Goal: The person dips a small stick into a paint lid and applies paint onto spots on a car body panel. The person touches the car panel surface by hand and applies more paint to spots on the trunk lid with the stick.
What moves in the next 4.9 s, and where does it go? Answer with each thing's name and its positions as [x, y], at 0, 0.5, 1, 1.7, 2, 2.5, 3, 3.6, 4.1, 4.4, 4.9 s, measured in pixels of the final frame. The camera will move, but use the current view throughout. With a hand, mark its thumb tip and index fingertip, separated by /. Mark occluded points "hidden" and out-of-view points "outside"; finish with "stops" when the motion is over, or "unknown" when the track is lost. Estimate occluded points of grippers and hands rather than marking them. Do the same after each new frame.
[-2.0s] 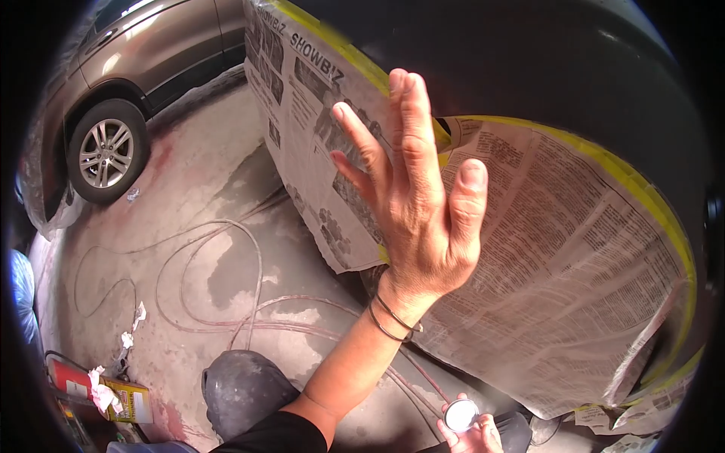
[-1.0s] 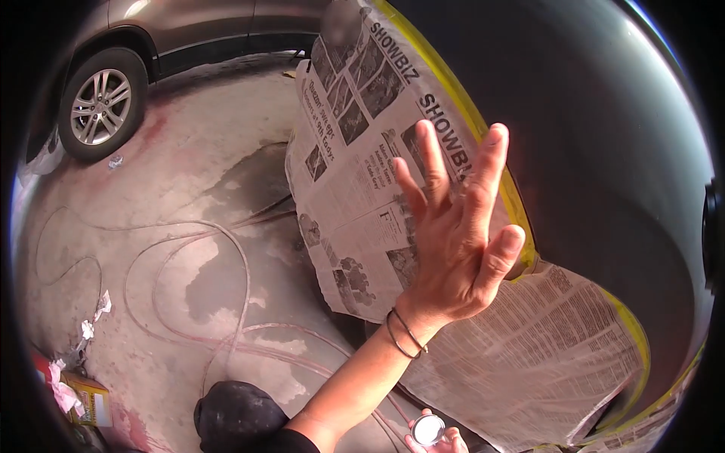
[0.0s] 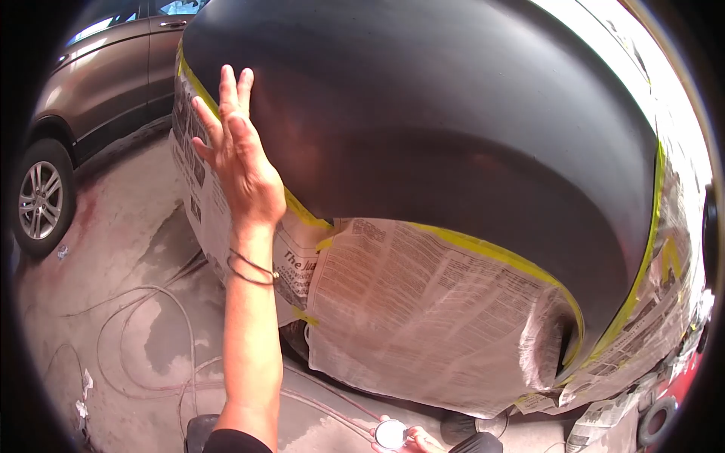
small round paint lid: [391, 435] [371, 433] [349, 434] [408, 435] [431, 445] [434, 444] [442, 428] [449, 423] [440, 425] [431, 420] [420, 421]
small thin stick with white end: hidden hidden hidden hidden hidden [442, 440] [448, 423] [454, 419] [450, 419] [444, 411] [443, 418]
left hand: [232, 119]/[239, 66] [240, 158]/[236, 99] [209, 204]/[208, 150] [231, 369]/[219, 337] outside/[275, 432] outside/[327, 427] [311, 428]/[284, 399] outside/[426, 408] [449, 444]/[430, 392] [438, 436]/[432, 401] [424, 437]/[423, 407]
right hand: [427, 445]/[404, 428] [405, 436]/[379, 426] [379, 435]/[361, 428] [435, 433]/[426, 436] [455, 437]/[440, 436] [449, 439]/[431, 436] [450, 420]/[451, 420] [456, 415]/[457, 416] [456, 414]/[452, 415] [452, 407]/[448, 410] [442, 419]/[444, 414]

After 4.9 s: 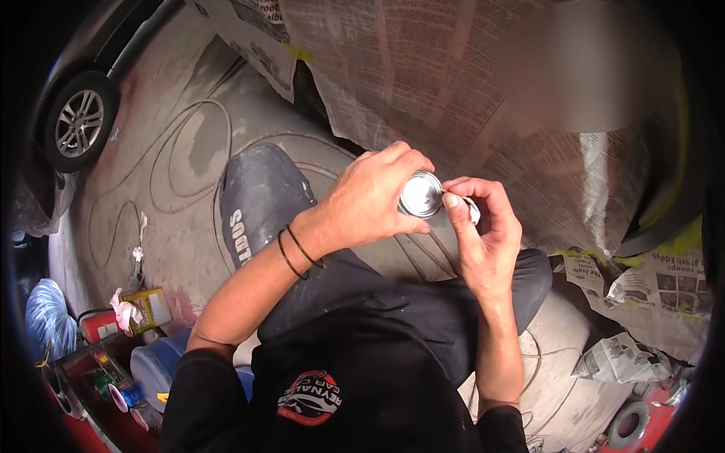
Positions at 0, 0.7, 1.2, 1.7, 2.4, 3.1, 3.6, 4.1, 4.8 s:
small round paint lid: [420, 195] [413, 189] [405, 187] [406, 187] [432, 188] [392, 168] [380, 151] [368, 146] [372, 145]
small thin stick with white end: [451, 197] [432, 183] [424, 184] [444, 202] [458, 195] outside hidden hidden hidden
left hand: [421, 225]/[427, 171] [412, 219]/[419, 166] [406, 217]/[410, 163] [413, 216]/[414, 160] [445, 228]/[442, 160] [405, 197]/[399, 144] [391, 180]/[381, 128] [380, 175]/[369, 122] [383, 174]/[373, 120]
right hand: [448, 199]/[454, 191] [435, 190]/[439, 180] [430, 192]/[431, 184] [446, 205]/[451, 201] [462, 208]/[475, 199] unknown

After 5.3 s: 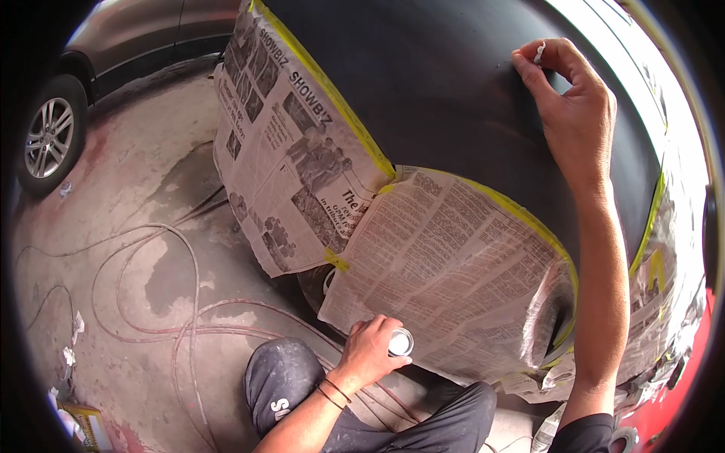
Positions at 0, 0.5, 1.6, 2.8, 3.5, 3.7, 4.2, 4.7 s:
small round paint lid: [399, 342] [397, 340] [382, 326] [411, 343] [390, 344] [392, 345] stops
small thin stick with white end: [519, 55] [537, 56] [451, 384] [450, 353] [433, 349] [433, 350] [438, 353] [441, 354]
left hand: [406, 361]/[400, 326] [406, 357]/[400, 323] [400, 335]/[374, 311] [425, 351]/[406, 327] [401, 355]/[387, 324] [402, 357]/[388, 325] [404, 358]/[396, 330] [405, 358]/[397, 325]
right hand: [522, 60]/[529, 54] [542, 61]/[548, 57] [450, 385]/[454, 379] [452, 355]/[454, 353] [437, 349]/[439, 349] [437, 351]/[439, 350] [441, 354]/[445, 353] [440, 354]/[444, 355]

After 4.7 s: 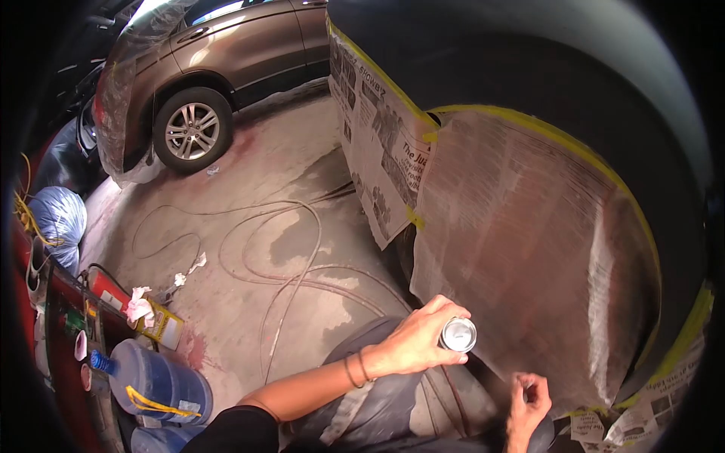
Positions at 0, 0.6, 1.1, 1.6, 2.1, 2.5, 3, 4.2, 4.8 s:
small round paint lid: [458, 335] [397, 311] [400, 297] [403, 295] [390, 292] [393, 286] [397, 272] [412, 272] [413, 269]
small thin stick with white end: [519, 378] [481, 365] [480, 364] [485, 371] [487, 374] [490, 373] [485, 361] [454, 372] [491, 366]
left hand: [461, 359]/[466, 314] [397, 335]/[407, 292] [403, 320]/[410, 281] [404, 318]/[412, 280] [390, 316]/[398, 275] [394, 310]/[401, 272] [400, 292]/[405, 259] [413, 292]/[418, 260] [414, 289]/[419, 256]
right hand: [517, 378]/[521, 381] [483, 367]/[488, 366] [481, 366]/[485, 366] [486, 369]/[490, 372] [486, 374]/[490, 376] [490, 372]/[493, 374] [486, 361]/[490, 360] [455, 372]/[459, 371] [493, 370]/[498, 365]

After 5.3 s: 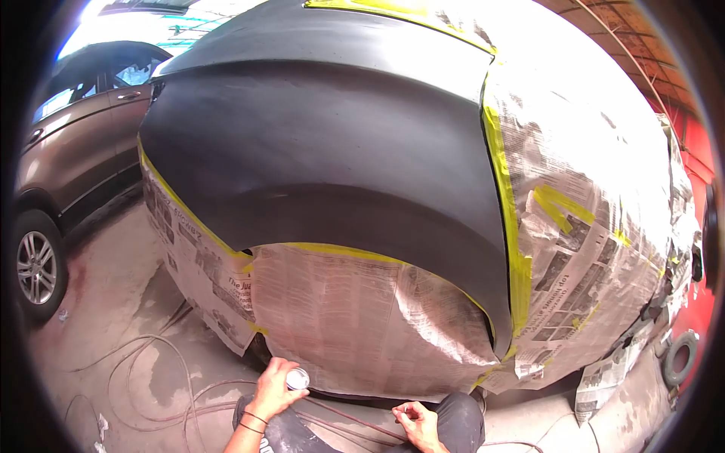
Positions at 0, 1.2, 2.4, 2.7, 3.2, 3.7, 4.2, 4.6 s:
small round paint lid: [297, 379] [305, 381] [312, 388] [299, 382] [264, 373] [282, 370] [296, 377] [324, 365]
small thin stick with white end: [397, 412] [393, 414] [404, 409] [411, 406] [432, 420] [439, 409] [435, 413] [429, 408]
left hand: [307, 395]/[297, 366] [317, 394]/[304, 367] [322, 402]/[312, 375] [315, 392]/[295, 369] [285, 377]/[256, 363] [301, 374]/[271, 360] [316, 381]/[286, 365] [345, 376]/[314, 349]
right hand: [395, 411]/[397, 409] [390, 411]/[393, 409] [403, 410]/[405, 408] [412, 408]/[411, 402] [435, 422]/[436, 417] [437, 411]/[438, 407] [432, 414]/[432, 411] [429, 408]/[427, 407]

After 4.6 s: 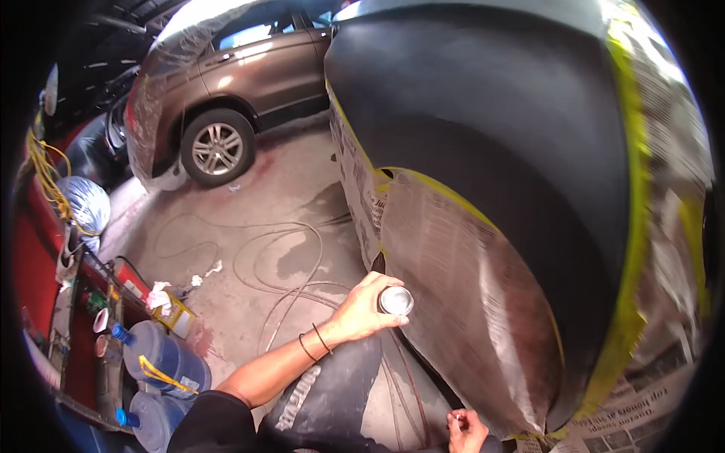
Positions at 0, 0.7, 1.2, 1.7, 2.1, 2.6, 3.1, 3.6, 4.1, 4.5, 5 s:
small round paint lid: [395, 301] [332, 219] [307, 152] [306, 115] [291, 101] [295, 89] [292, 32] [300, 29] [300, 54] [302, 49] [291, 52]
small thin stick with white end: [454, 418] [390, 333] [320, 148] [325, 84] [305, 91] [305, 65] outside outside outside outside [317, 2]
left hand: [404, 322]/[399, 283] [335, 238]/[337, 203] [311, 166]/[315, 141] [306, 123]/[309, 107] [294, 107]/[298, 95] [293, 94]/[303, 84] [288, 37]/[303, 30] [296, 33]/[310, 27] [299, 57]/[309, 54] [297, 54]/[310, 46] [287, 56]/[299, 50]
right hand: [454, 417]/[455, 415] [389, 330]/[386, 337] [320, 147]/[324, 152] [323, 81]/[326, 85] [305, 90]/[306, 93] [303, 63]/[304, 66] outside outside outside outside [315, 2]/outside

